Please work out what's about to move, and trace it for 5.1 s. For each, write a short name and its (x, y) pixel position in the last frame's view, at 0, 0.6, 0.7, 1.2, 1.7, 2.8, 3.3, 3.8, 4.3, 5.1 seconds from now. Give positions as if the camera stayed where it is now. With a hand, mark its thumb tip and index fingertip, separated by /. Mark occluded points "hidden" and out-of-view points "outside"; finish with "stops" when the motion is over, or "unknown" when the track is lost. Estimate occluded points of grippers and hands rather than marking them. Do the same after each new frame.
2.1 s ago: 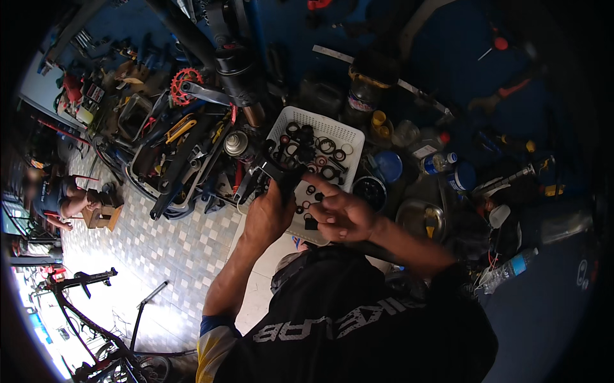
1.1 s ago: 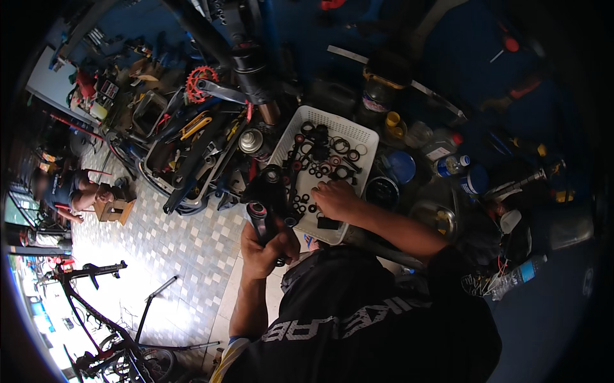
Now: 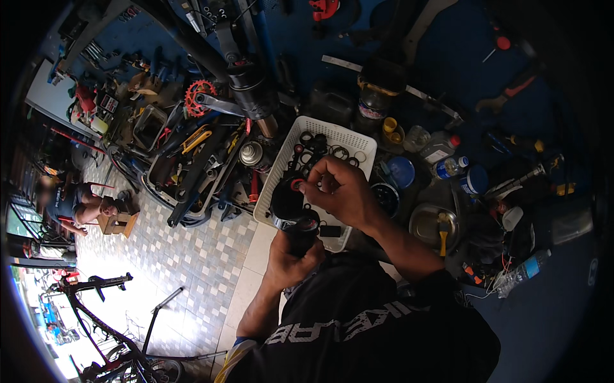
black suspension rocker link: (292, 211) (295, 211) (295, 212) (298, 214) (298, 212) (288, 213) (290, 212) (287, 213) (283, 203) (281, 204)
left hand: (317, 245)/(310, 224) (321, 246)/(314, 227) (321, 247)/(315, 228) (322, 252)/(316, 231) (327, 245)/(318, 230) (315, 251)/(310, 237) (317, 252)/(311, 236) (308, 247)/(303, 231) (297, 228)/(292, 219) (297, 229)/(293, 219)
right hand: (303, 190)/(312, 182) (302, 187)/(302, 171) (302, 186)/(302, 170) (301, 190)/(302, 175) (306, 196)/(291, 173) (305, 197)/(294, 174) (297, 192)/(291, 177) (327, 176)/(316, 165) (356, 159)/(355, 159) (353, 156)/(350, 153)

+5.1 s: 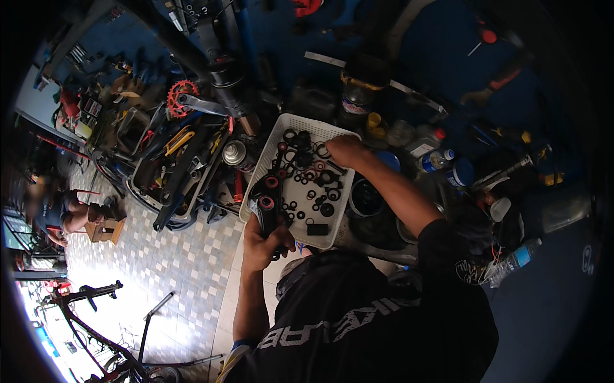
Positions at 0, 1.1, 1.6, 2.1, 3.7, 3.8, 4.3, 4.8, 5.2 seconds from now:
black suspension rocker link: (267, 203) (281, 206) (299, 208) (306, 218) (301, 209) (303, 212) (308, 217) (309, 224) (306, 218)
small red bearing seal: hidden (313, 150) (309, 173) (297, 176) (282, 182) (284, 184) (290, 191) stops
left hand: (283, 228)/(279, 217) (251, 195)/(275, 190) (284, 191)/(294, 183) (297, 185)/(294, 181) (285, 188)/(286, 179) (286, 192)/(286, 181) (289, 202)/(289, 181) (297, 211)/(281, 178) (290, 206)/(286, 182)
right hand: (338, 152)/(334, 150) (317, 153)/(313, 147) (317, 175)/(311, 169) (307, 179)/(307, 168) (319, 191)/(299, 167) (323, 196)/(301, 171) (314, 197)/(297, 167) (300, 202)/(298, 181) (308, 191)/(291, 170)

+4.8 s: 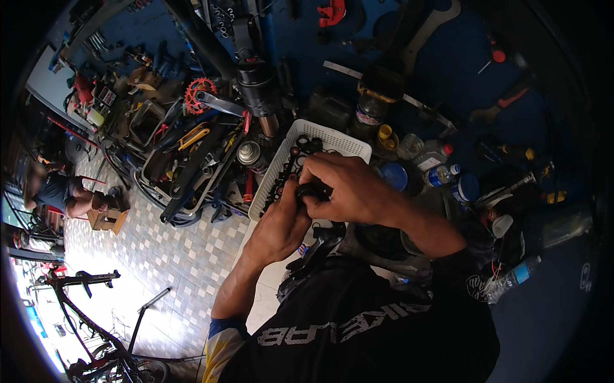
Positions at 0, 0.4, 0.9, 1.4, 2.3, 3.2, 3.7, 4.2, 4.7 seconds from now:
black suspension rocker link: (319, 225) (316, 219) (310, 199) (302, 200) (302, 197) (302, 198) (310, 188) (312, 214) (314, 223)
small red bearing seal: (300, 192) (299, 193) (282, 180) (281, 180) (280, 180) (280, 177) hidden hidden hidden
left hand: (307, 213)/(294, 180) (302, 206)/(299, 183) (288, 183)/(287, 174) (280, 181)/(279, 165) (289, 188)/(278, 163) (279, 176)/(284, 169) (277, 190)/(287, 174) (246, 215)/(289, 207) (247, 221)/(288, 203)
right hand: (312, 202)/(312, 183) (321, 192)/(306, 171) (306, 252)/(316, 184) (316, 235)/(317, 194) (313, 236)/(316, 191) (308, 233)/(314, 192) (325, 218)/(320, 196) (335, 227)/(327, 216) (325, 247)/(316, 247)

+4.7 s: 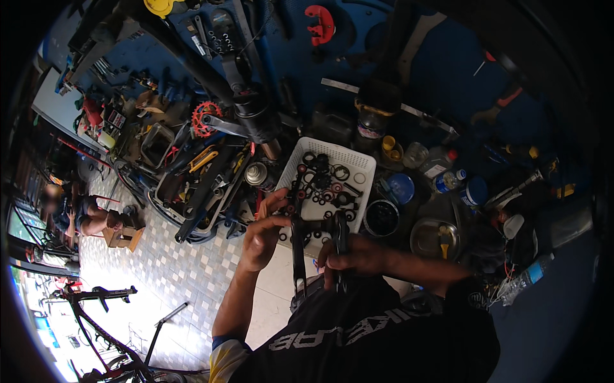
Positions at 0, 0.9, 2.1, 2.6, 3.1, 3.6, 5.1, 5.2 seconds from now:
black suspension rocker link: (319, 239) (326, 200) (323, 195) (336, 177) (363, 169) (349, 165) (214, 50) (214, 52)
bicycle rear shock absorber: (258, 118) (258, 118) (258, 118) (258, 118) (223, 110) (157, 100) (189, 225) (189, 225)
left hand: (254, 241)/(293, 222) (301, 222)/(302, 213) (319, 227)/(313, 217) (283, 161)/(222, 130) (238, 121)/(211, 91) (159, 118)/(154, 68) (215, 228)/(181, 200) (218, 228)/(185, 204)
right hand: (331, 262)/(323, 262) (339, 226)/(339, 204) (346, 219)/(335, 199) (335, 203)/(337, 190) (355, 192)/(358, 182) (348, 190)/(350, 176) (195, 75)/(207, 83) (198, 82)/(210, 89)

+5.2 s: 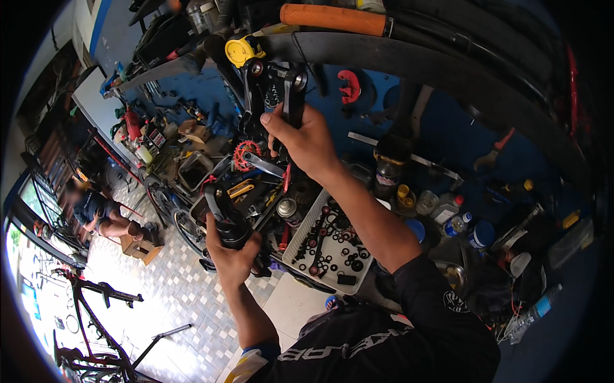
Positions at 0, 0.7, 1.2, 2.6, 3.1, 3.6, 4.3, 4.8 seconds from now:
black suspension rocker link: (274, 98) (285, 121) (293, 127) stops
bicycle rear shock absorber: (230, 228) (275, 236) (300, 241) (327, 239) (342, 234) (352, 240) stops
blue grease syringe: hidden hidden hidden (403, 228) (435, 219) (409, 226) (409, 225) (401, 227)
left hand: (256, 233)/(232, 209) (294, 245)/(276, 213) (317, 252)/(306, 223) (341, 233)/(330, 212) (357, 232)/(341, 205) (365, 240)/(347, 209) stops
right hand: (265, 118)/(271, 125) (287, 145)/(299, 128) (310, 171)/(325, 132) (401, 237)/(407, 224) (492, 224)/(440, 215) (464, 229)/(410, 233) (458, 226)/(405, 236) (446, 231)/(392, 241)

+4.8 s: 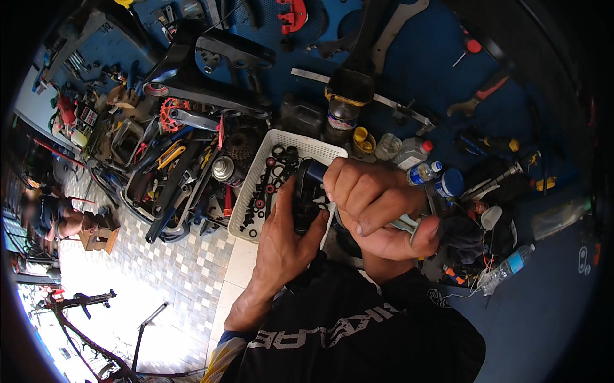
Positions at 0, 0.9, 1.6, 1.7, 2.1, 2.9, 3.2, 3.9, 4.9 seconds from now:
bicycle rear shock absorber: (307, 211) (295, 220) (287, 233) (288, 235) (291, 236) (293, 239) (294, 238) (263, 242) (241, 260)
blue grease syringe: (370, 199) (424, 171) (360, 174) (357, 173) (350, 179) (342, 188) (351, 181) (361, 155) hidden
left hand: (322, 215)/(292, 177) (299, 197)/(295, 183) (257, 195)/(290, 186) (258, 197)/(293, 188) (259, 199)/(298, 190) (266, 201)/(303, 195) (269, 202)/(304, 194) (235, 211)/(264, 197) (206, 240)/(231, 227)
right hand: (446, 228)/(364, 234) (499, 201)/(436, 198) (444, 168)/(371, 201) (443, 166)/(368, 200) (439, 169)/(360, 205) (427, 184)/(345, 222) (430, 175)/(355, 210) (366, 164)/(362, 145) (292, 188)/(288, 189)

